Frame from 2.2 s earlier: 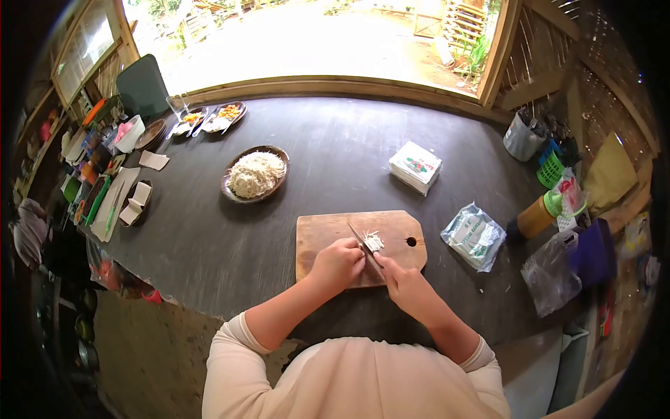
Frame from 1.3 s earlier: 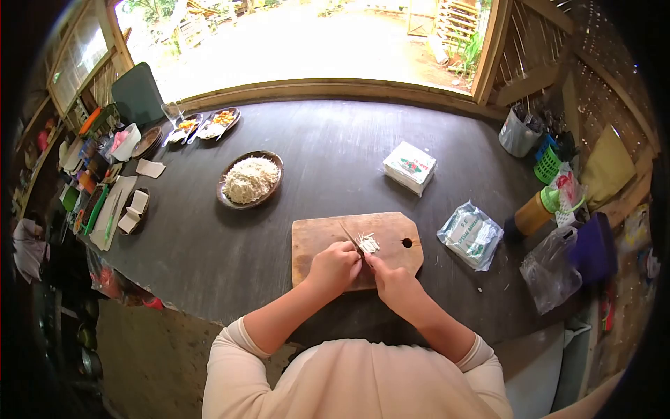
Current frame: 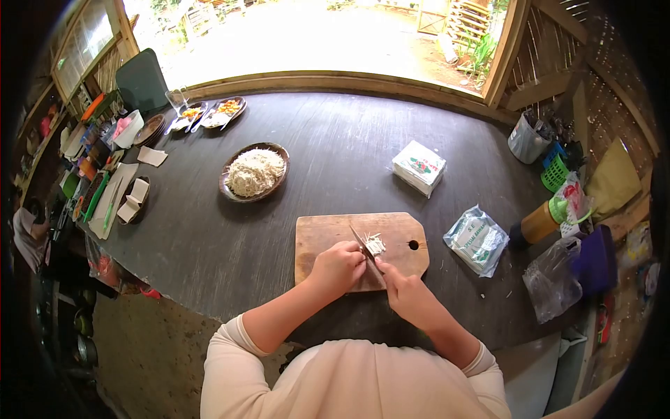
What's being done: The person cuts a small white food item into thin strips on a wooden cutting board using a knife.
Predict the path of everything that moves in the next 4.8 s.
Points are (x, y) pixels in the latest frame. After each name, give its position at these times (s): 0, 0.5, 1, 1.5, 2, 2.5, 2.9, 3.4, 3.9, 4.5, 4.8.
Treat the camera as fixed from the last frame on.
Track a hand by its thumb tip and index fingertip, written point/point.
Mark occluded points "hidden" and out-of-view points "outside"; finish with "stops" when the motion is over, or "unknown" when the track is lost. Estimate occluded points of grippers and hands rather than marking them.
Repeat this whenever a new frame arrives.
kitchen knife with green handle: (371, 257) (383, 277) (374, 263) (372, 260) stops
right hand: (387, 277)/(378, 259) (390, 289)/(382, 261) (392, 291)/(385, 267) (390, 287)/(382, 267) (389, 286)/(382, 266) (388, 285)/(382, 265) (388, 287)/(382, 265) (382, 281)/(376, 261) (387, 284)/(381, 265) (386, 286)/(380, 263) (381, 283)/(374, 263)

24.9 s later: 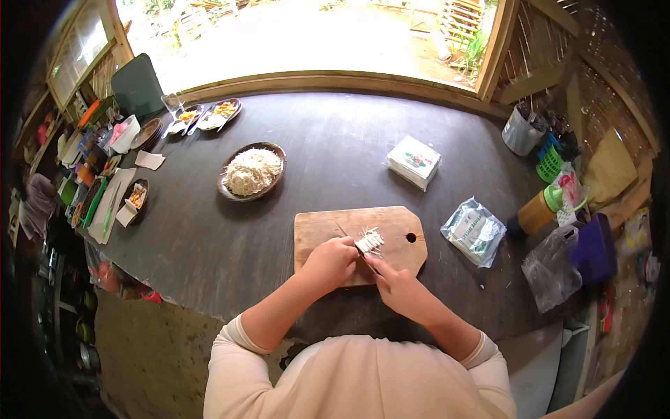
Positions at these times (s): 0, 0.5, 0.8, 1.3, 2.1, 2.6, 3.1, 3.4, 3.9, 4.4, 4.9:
right hand: (377, 278)/(368, 254) (381, 278)/(373, 254) (381, 281)/(373, 258) (379, 278)/(371, 254) (373, 278)/(365, 255) (378, 279)/(369, 254) (372, 274)/(365, 253) (378, 275)/(371, 254) (386, 271)/(382, 250) (388, 272)/(384, 251) (381, 278)/(376, 256)

